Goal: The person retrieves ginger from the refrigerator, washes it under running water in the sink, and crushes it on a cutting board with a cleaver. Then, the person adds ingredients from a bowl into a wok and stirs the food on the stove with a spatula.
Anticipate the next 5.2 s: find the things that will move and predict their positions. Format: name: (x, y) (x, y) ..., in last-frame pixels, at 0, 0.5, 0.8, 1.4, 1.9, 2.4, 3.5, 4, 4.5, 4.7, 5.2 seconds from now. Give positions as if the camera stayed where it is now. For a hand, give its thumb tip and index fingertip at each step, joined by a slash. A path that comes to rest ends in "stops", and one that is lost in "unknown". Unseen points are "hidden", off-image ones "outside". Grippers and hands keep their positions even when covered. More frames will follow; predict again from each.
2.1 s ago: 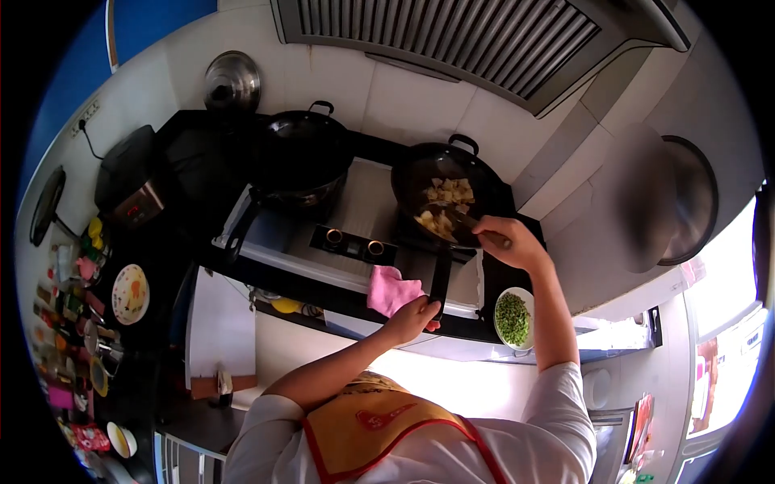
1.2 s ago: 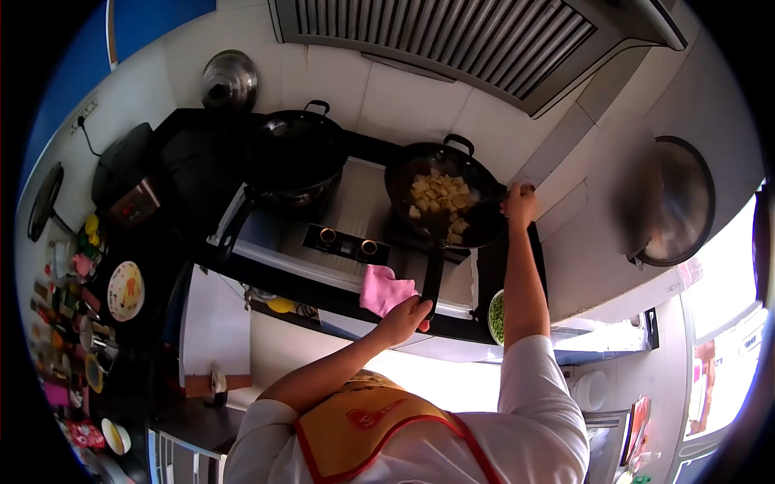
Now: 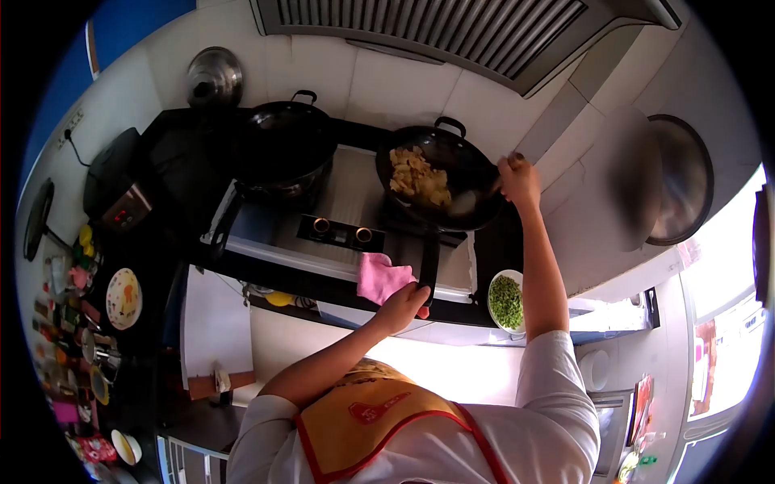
metal spatula with wooden handle: (487, 192) (455, 166) (490, 180) (495, 190) (459, 169) (471, 165) (475, 163) (457, 205) (480, 182) (499, 188) (478, 166)
stir-fried food pieces: (418, 178) (410, 167) (408, 176) (404, 182) (416, 161) (417, 176) (427, 180) (430, 192) (432, 180) (433, 179) (418, 171)
right hand: (501, 159)/(503, 177) (471, 167)/(473, 174) (502, 170)/(503, 175) (513, 175)/(513, 182) (469, 164)/(470, 171) (481, 155)/(484, 156) (470, 183)/(467, 172) (478, 230)/(476, 222) (481, 189)/(486, 185) (503, 163)/(508, 168) (493, 162)/(494, 166)

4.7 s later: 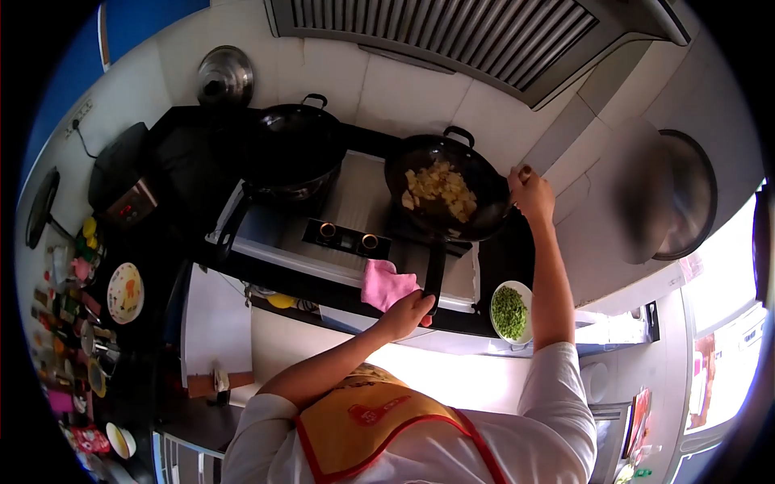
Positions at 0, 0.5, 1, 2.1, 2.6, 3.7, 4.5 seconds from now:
metal spatula with wooden handle: (506, 200) (486, 177) (466, 183) (445, 210) (467, 230) (474, 198) (489, 242)
stir-fried food pieces: (441, 189) (427, 180) (420, 192) (436, 193) (437, 194) (437, 191) (438, 198)
right hand: (511, 174)/(516, 180) (502, 174)/(502, 177) (490, 190)/(490, 191) (459, 231)/(454, 224) (479, 254)/(473, 249) (472, 215)/(473, 209) (515, 277)/(509, 272)

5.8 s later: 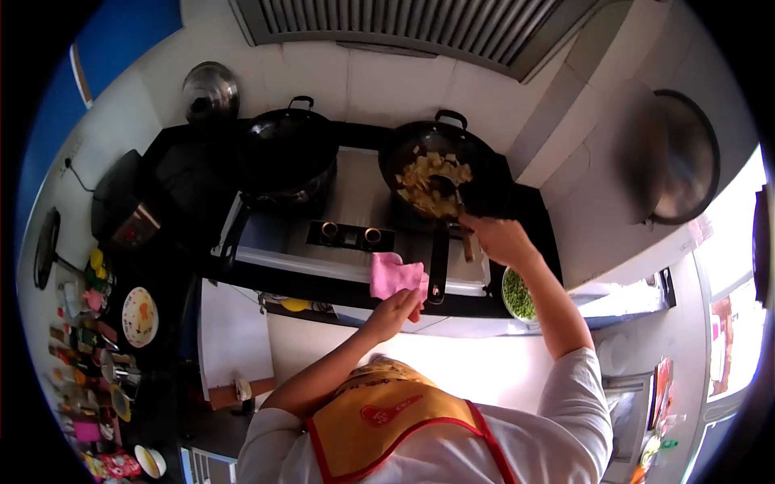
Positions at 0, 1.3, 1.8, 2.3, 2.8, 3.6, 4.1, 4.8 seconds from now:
left hand: (416, 293)/(417, 310) (336, 320)/(349, 335) (321, 324)/(334, 338) (275, 370)/(293, 373) (318, 470)/(332, 460) outside unknown
right hand: (476, 231)/(468, 220) (649, 430)/(588, 444) (625, 463)/(561, 464) outside outside unknown

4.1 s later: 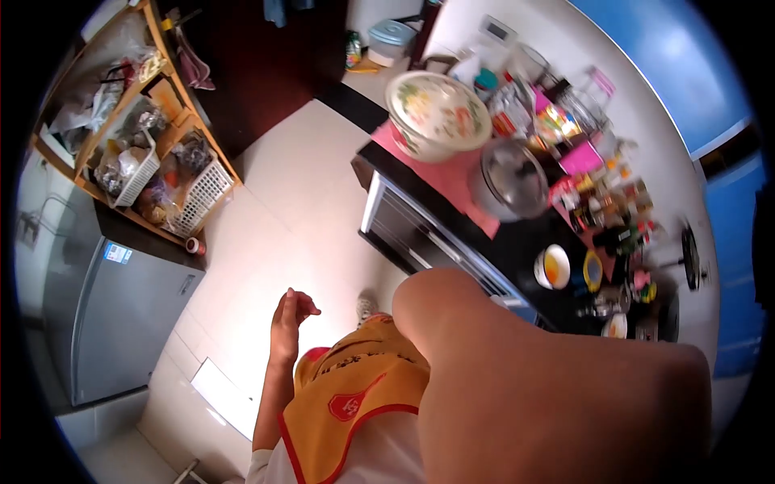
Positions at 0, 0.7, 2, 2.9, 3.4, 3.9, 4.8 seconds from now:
white paper tissue: hidden hidden (165, 74) (89, 298) hidden hidden hidden
left hand: (285, 289)/(308, 301) (178, 152)/(191, 162) (130, 174)/(139, 173) unknown
right hand: outside/(568, 477) outside/(179, 6) (166, 76)/(164, 79) (149, 403)/(156, 422) outside outside outside

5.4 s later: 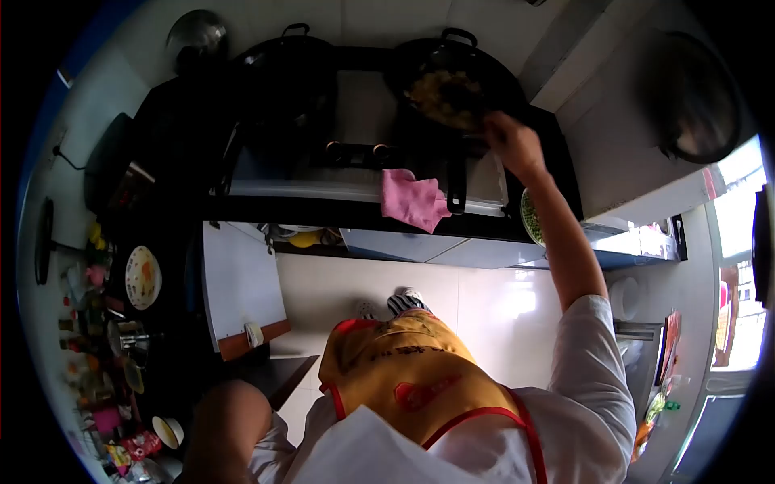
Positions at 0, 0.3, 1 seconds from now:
metal spatula with wooden handle: (481, 115) (491, 97) (509, 117)
white paper tissue: (369, 453) (442, 424) (504, 389)
stir-fried food pieces: (442, 98) (442, 93) (482, 91)
left hand: (343, 471)/(308, 427) (398, 439)/(349, 427) (446, 388)/(398, 422)
right hand: (489, 131)/(490, 121) (490, 92)/(494, 87) (539, 149)/(535, 140)

